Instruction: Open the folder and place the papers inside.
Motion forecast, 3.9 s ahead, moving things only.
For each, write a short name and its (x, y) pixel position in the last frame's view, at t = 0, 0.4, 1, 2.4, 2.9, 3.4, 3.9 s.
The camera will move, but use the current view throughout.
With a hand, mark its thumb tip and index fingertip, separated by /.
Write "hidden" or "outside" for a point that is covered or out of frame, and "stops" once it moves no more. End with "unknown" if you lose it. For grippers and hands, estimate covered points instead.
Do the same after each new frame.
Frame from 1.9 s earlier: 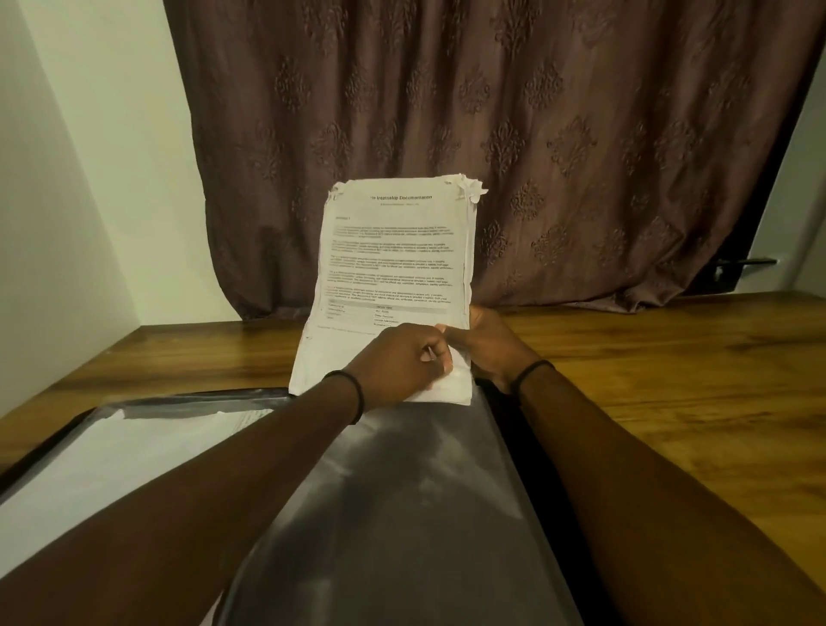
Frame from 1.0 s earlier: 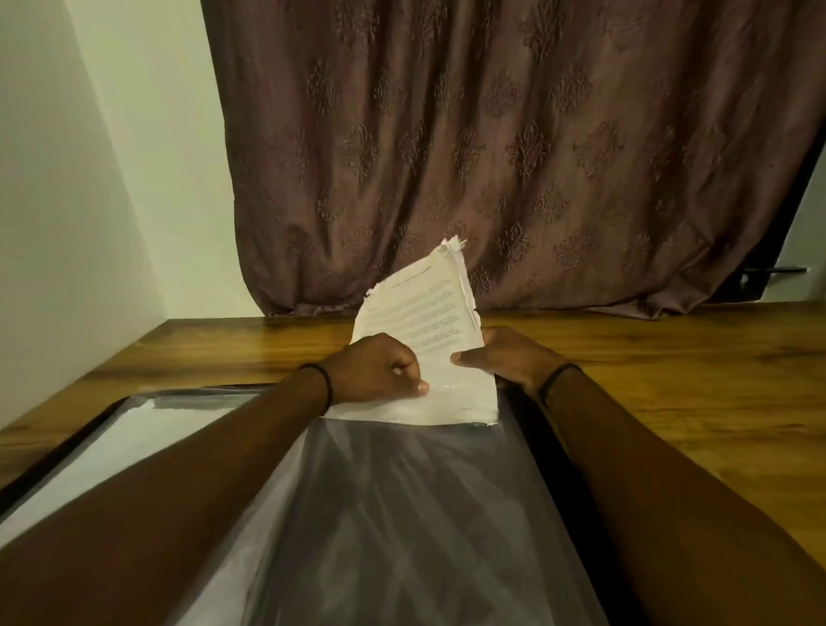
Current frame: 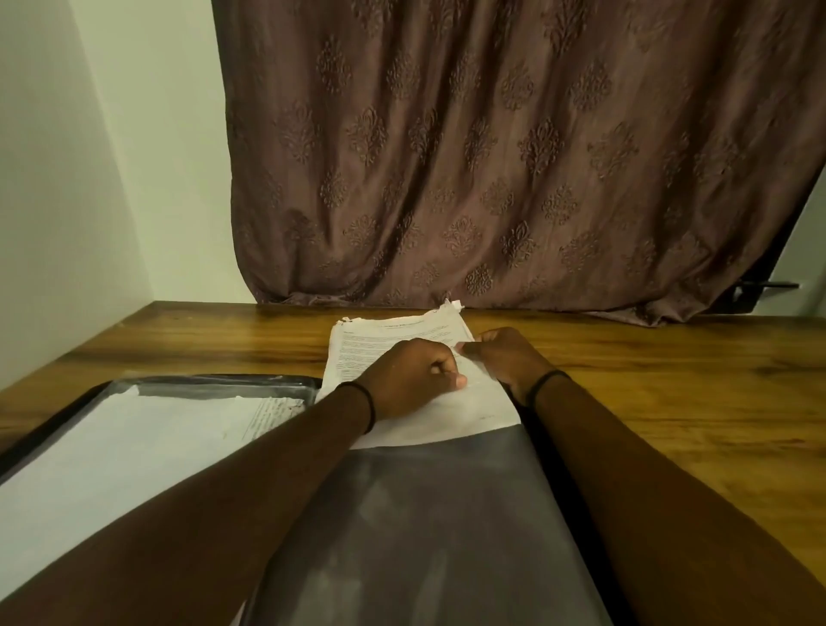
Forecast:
stack of printed papers: (416, 381) (414, 372) (422, 416) (420, 517) (427, 521) (428, 543) (232, 581)
left hand: (465, 378)/(450, 386) (471, 367)/(457, 376) (462, 366)/(455, 371) (455, 358)/(450, 372) (452, 361)/(452, 370) (419, 367)/(402, 364) (62, 263)/(135, 389)
right hand: (458, 345)/(468, 358) (456, 355)/(456, 361) (461, 364)/(456, 368) (456, 343)/(469, 364) (467, 338)/(479, 374) (487, 429)/(501, 459) (235, 329)/(196, 396)

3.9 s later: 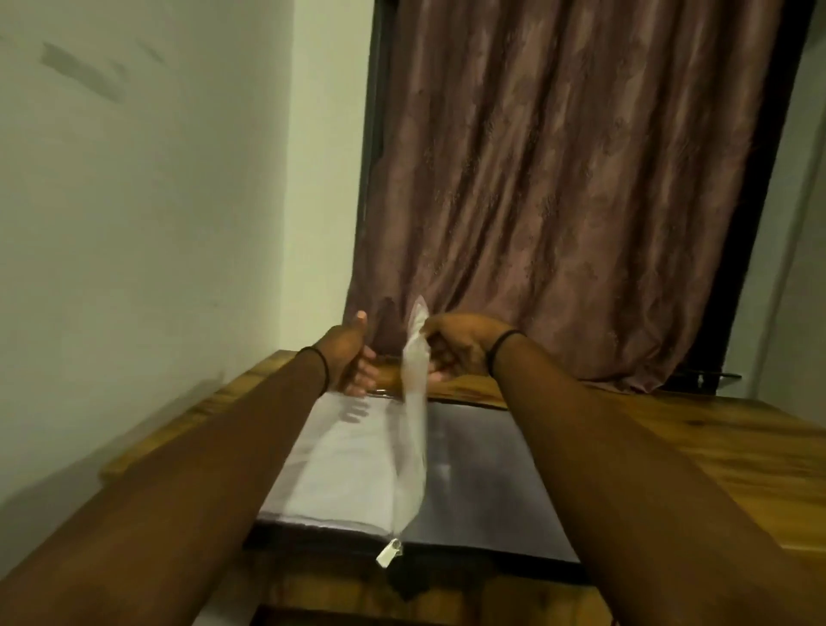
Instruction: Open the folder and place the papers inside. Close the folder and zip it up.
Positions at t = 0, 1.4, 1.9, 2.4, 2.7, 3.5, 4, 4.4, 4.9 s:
stack of printed papers: (414, 426) (342, 391) hidden hidden hidden hidden hidden hidden hidden
black zip folder: (407, 471) (406, 428) (475, 419) (437, 431) (427, 425) (442, 412) stops
left hand: (362, 310)/(374, 359) (280, 299)/(293, 326) (464, 381)/(446, 374) (424, 397)/(416, 386) (394, 386)/(388, 382) (359, 427)/(358, 457) (352, 444)/(357, 449) (366, 467)/(359, 467) (349, 455)/(342, 460)
right hand: (422, 335)/(412, 354) (338, 354)/(346, 357) (506, 326)/(503, 337) (477, 413)/(484, 402) (472, 407)/(474, 402) (362, 452)/(388, 472) (367, 444)/(372, 462) (373, 444)/(373, 467) (365, 453)/(364, 457)

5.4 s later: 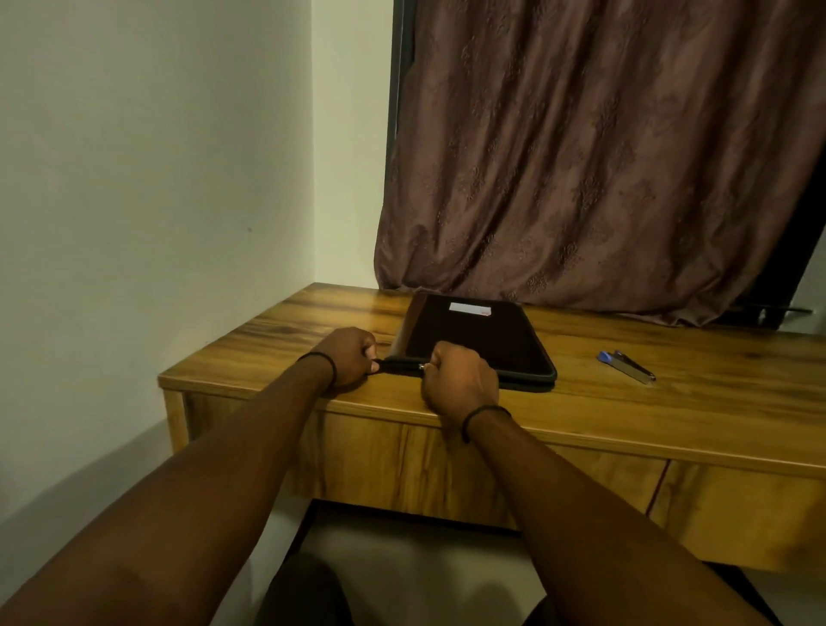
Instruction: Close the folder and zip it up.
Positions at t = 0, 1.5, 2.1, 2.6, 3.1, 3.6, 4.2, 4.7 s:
black zip folder: (470, 338) (402, 326) (387, 326) (388, 329) (387, 328) (384, 326) stops
left hand: (377, 366)/(375, 365) (367, 356)/(366, 335) (403, 346)/(415, 324) (460, 358)/(461, 332) (460, 348)/(454, 335) (458, 352)/(451, 334) (461, 345)/(453, 336) (462, 358)/(459, 342)
right hand: (430, 361)/(431, 369) (483, 342)/(485, 348) (524, 347)/(525, 357) (492, 368)/(493, 366) (481, 355)/(488, 350) (486, 357)/(490, 356) (498, 332)/(488, 337) (498, 319)/(497, 325)

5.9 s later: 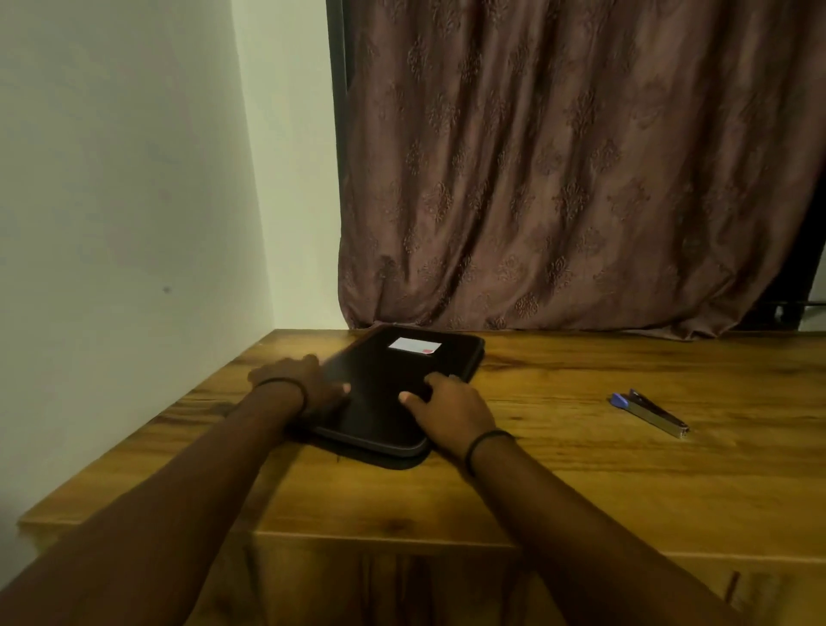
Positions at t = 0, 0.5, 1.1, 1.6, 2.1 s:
black zip folder: (383, 387) (417, 396) (421, 400) (422, 402) (417, 396)
small metal stapler with blue tip: (649, 412) (649, 412) (656, 416) (568, 393) (529, 369)
left hand: (352, 378)/(313, 371) (399, 402)/(354, 377) (446, 399)/(412, 380) (471, 389)/(449, 368) (465, 378)/(445, 359)
right hand: (402, 393)/(425, 383) (462, 396)/(474, 385) (583, 400)/(591, 386) (561, 388)/(562, 394) (524, 368)/(530, 361)

